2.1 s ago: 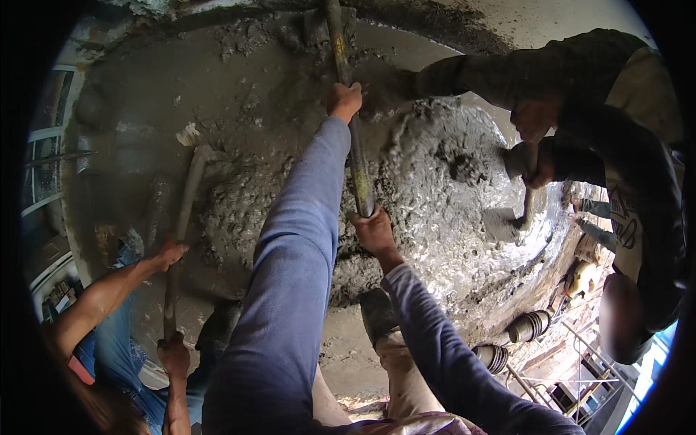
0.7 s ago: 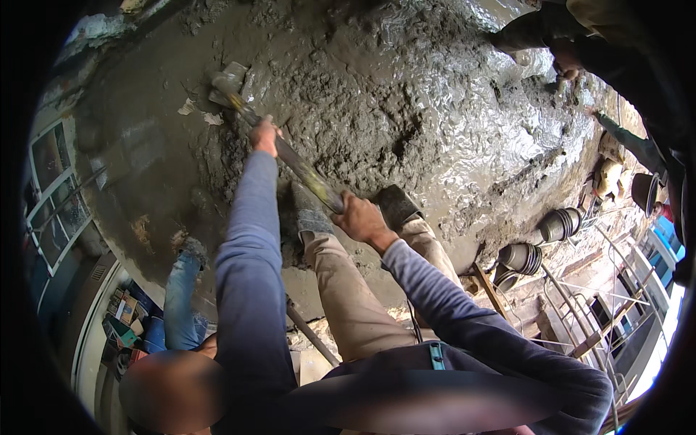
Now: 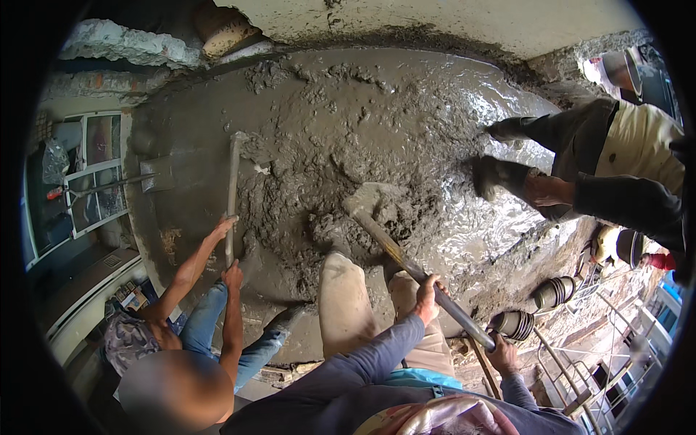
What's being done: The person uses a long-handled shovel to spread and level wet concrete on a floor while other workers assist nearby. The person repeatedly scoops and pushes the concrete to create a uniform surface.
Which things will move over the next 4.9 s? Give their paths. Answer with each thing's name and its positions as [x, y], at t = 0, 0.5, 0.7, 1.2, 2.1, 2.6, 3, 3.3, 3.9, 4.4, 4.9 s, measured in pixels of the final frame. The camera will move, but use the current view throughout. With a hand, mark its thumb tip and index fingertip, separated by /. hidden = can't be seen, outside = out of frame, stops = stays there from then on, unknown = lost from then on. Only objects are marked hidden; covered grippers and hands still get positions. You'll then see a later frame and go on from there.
long-handled hoe-like shovel with yellow marks: [405, 262] [329, 163] [262, 128] [254, 62] [414, 135] [283, 59] [392, 60] [456, 102] [266, 115] [337, 120] [442, 155]
left hand: [438, 277]/[437, 282] [353, 158]/[353, 166] [284, 122]/[285, 130] [260, 66]/[263, 67] [433, 113]/[436, 121] [276, 58]/[278, 61] [411, 65]/[401, 77] [475, 105]/[476, 109] [270, 119]/[275, 123] [350, 123]/[351, 132] [458, 135]/[464, 141]
right hand: [486, 347]/[493, 340] [439, 238]/[446, 227] [365, 160]/[370, 152] [295, 59]/[309, 63] [539, 168]/[541, 159] [335, 51]/[335, 49] [480, 83]/[479, 76] [551, 152]/[554, 142] [340, 136]/[340, 125] [438, 145]/[438, 135] [563, 156]/[560, 145]

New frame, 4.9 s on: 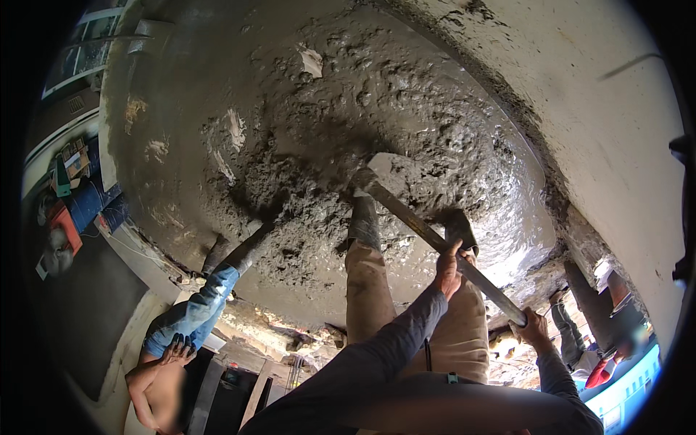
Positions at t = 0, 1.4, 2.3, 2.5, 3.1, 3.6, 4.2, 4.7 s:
long-handled hoe-like shovel with yellow marks: [431, 236] [404, 230] [248, 184] [292, 191] [460, 235] [376, 244] [278, 277] [226, 251]
left hand: [459, 240]/[459, 249] [426, 226]/[428, 235] [268, 175]/[266, 181] [313, 185]/[309, 192] [492, 235]/[493, 243] [405, 243]/[406, 253] [298, 262]/[311, 274] [270, 207]/[282, 219]
right hand: [514, 323]/[521, 315] [512, 293]/[518, 282] [316, 231]/[320, 216] [372, 245]/[377, 229] [566, 287]/[570, 278] [515, 321]/[521, 317] [516, 329]/[519, 327] [513, 362]/[536, 341]

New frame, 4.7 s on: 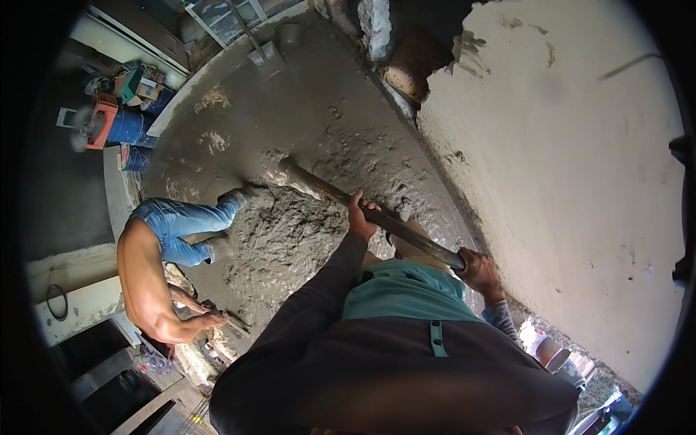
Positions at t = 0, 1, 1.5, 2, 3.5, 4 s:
long-handled hoe-like shovel with yellow marks: [341, 197] [332, 280] [355, 267] [366, 217] [358, 266] [341, 285]
left hand: [357, 196]/[359, 204] [317, 283]/[319, 278] [334, 272]/[335, 269] [356, 236]/[359, 234] [350, 251]/[353, 247] [333, 268]/[338, 263]
right hand: [451, 272]/[460, 258] [445, 126]/[447, 124] [379, 90]/[381, 90] [286, 76]/[292, 75] [365, 201]/[354, 201] [353, 207]/[344, 205]

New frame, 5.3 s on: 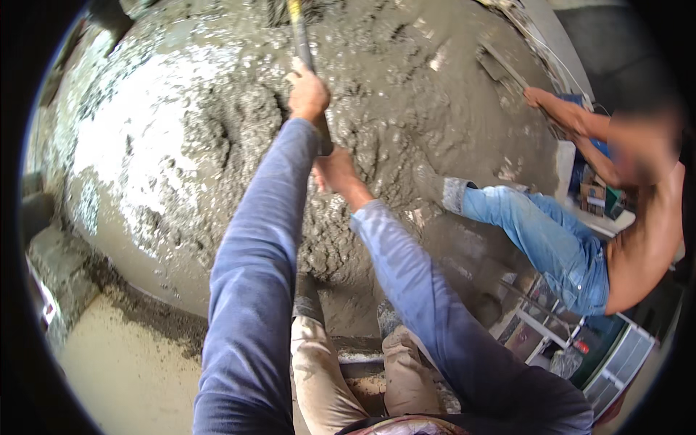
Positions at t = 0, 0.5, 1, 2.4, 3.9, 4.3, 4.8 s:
long-handled hoe-like shovel with yellow marks: [303, 49] [324, 201] [315, 136] [411, 89] [466, 321] [466, 305] [460, 305]
left hand: [319, 83]/[292, 61] [342, 214]/[336, 219] [350, 174]/[333, 173] [414, 132]/[390, 106] [313, 406]/[309, 396] [303, 431]/[299, 423] outside
right hand: [310, 156]/[313, 159] [355, 344]/[366, 338] [355, 318]/[363, 308] [391, 212]/[394, 217] [488, 356]/[492, 349] [474, 311]/[479, 303] [464, 324]/[469, 316]

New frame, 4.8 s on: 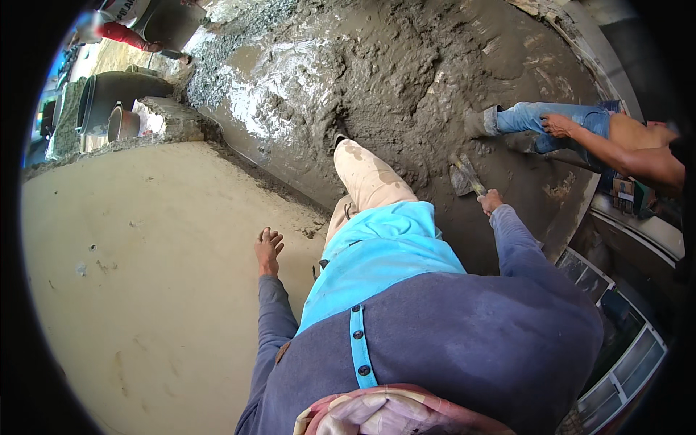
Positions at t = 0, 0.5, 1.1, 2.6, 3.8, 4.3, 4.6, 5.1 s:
long-handled hoe-like shovel with yellow marks: [475, 183] [474, 183] hidden [481, 182] [512, 180] [507, 179] [503, 177] [500, 179]
left hand: [267, 228]/[270, 227] [286, 231]/[288, 231] [290, 227]/[290, 226] [315, 211]/[313, 213] [383, 190]/[380, 190] [382, 254]/[378, 253] [377, 229]/[377, 228] [378, 221]/[376, 220]
right hand: [477, 201]/[483, 200] [472, 194]/[474, 198] [461, 159]/[466, 160] [477, 190]/[475, 195] [517, 190]/[514, 189] [513, 185]/[517, 191] [508, 183]/[510, 184] [495, 191]/[498, 196]

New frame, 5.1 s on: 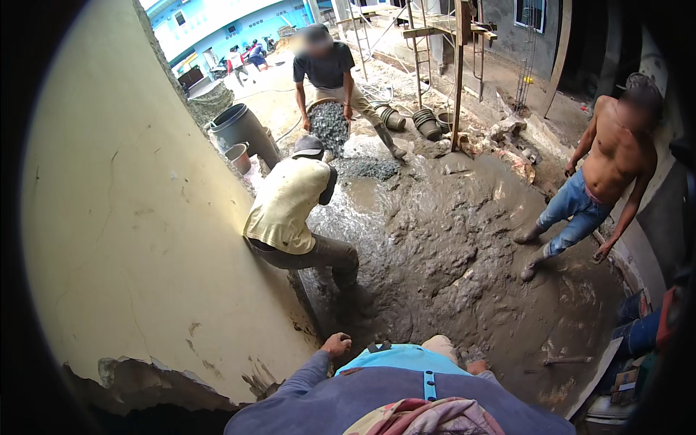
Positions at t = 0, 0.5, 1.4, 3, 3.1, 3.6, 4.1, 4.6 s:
long-handled hoe-like shovel with yellow marks: [476, 360] [471, 360] [470, 362] [473, 360] [473, 359] [475, 361] [479, 360] [494, 351]
left hand: [351, 339]/[350, 339] [344, 361]/[342, 361] [350, 351]/[348, 350] [404, 372]/[434, 327] [413, 350]/[431, 314] [417, 345]/[422, 327] [378, 165]/[377, 142] [450, 266]/[451, 260]
right hand: [468, 370]/[469, 376] [469, 365]/[468, 372] [461, 369]/[466, 373] [473, 361]/[471, 372] [474, 362]/[472, 374] [475, 364]/[473, 373] [474, 367]/[474, 369] [485, 369]/[482, 374]

